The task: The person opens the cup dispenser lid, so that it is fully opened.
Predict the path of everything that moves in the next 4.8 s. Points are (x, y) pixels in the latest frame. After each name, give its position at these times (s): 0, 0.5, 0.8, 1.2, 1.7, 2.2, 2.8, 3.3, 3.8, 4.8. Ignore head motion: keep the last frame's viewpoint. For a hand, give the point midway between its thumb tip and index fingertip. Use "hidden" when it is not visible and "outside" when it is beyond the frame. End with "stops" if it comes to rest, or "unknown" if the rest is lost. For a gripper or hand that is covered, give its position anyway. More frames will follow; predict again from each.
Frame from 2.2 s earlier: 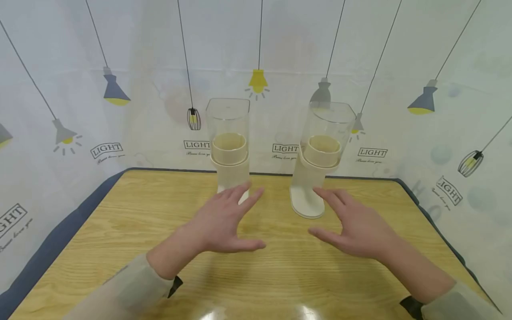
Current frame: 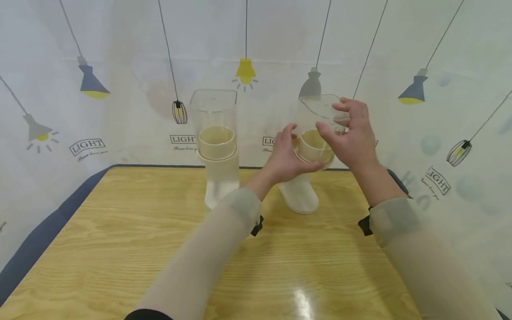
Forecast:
clear plastic dispenser lid: (319, 125) (322, 125) (322, 126) (322, 126) (320, 125) (318, 125) (319, 124) (323, 123) (321, 119) (361, 115)
right hand: (324, 118) (328, 118) (330, 118) (322, 121) (323, 117) (318, 118) (320, 116) (323, 115) (320, 114) (362, 107)

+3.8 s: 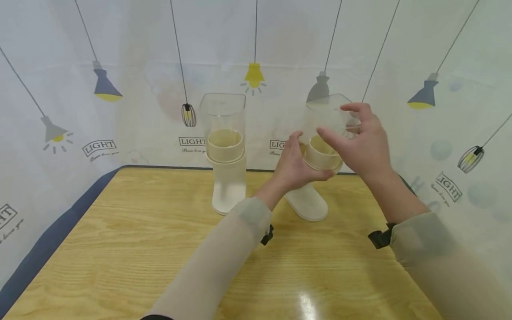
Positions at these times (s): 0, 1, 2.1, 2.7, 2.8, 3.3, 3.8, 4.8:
clear plastic dispenser lid: (330, 123) (371, 119) (399, 162) (386, 181) (384, 181) (379, 180) stops
right hand: (328, 118) (371, 111) (406, 149) (388, 166) (386, 167) (379, 167) stops

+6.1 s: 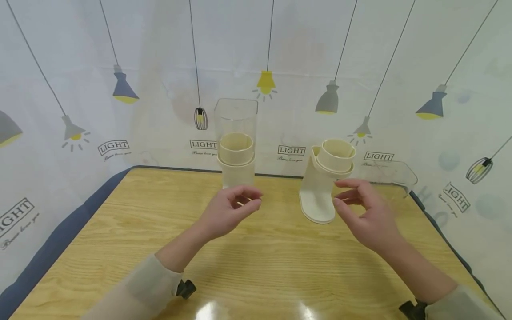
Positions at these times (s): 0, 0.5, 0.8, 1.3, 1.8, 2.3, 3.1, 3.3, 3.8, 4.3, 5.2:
left hand: (262, 198) (225, 193) (214, 181) (221, 153) (233, 141) (234, 151) (238, 158) stops
right hand: (333, 191) (298, 189) (280, 167) (254, 129) (237, 131) (239, 133) (247, 134) (249, 134) (249, 133) (246, 130) (243, 128)

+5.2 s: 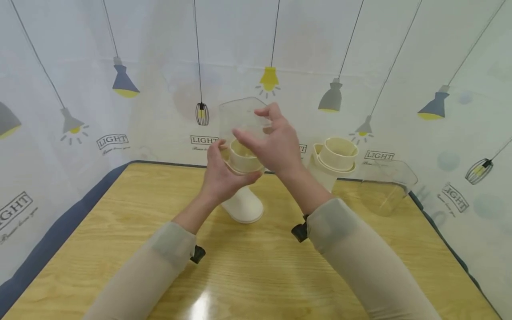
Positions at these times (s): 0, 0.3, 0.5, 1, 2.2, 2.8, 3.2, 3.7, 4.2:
clear plastic dispenser lid: (243, 130) (244, 128) (245, 128) (249, 129) (312, 157) (349, 195) (362, 209) (395, 219) (409, 218)
right hand: (247, 125) (249, 122) (250, 122) (252, 127) (322, 149) (345, 185) (358, 197) (399, 204) (417, 202)

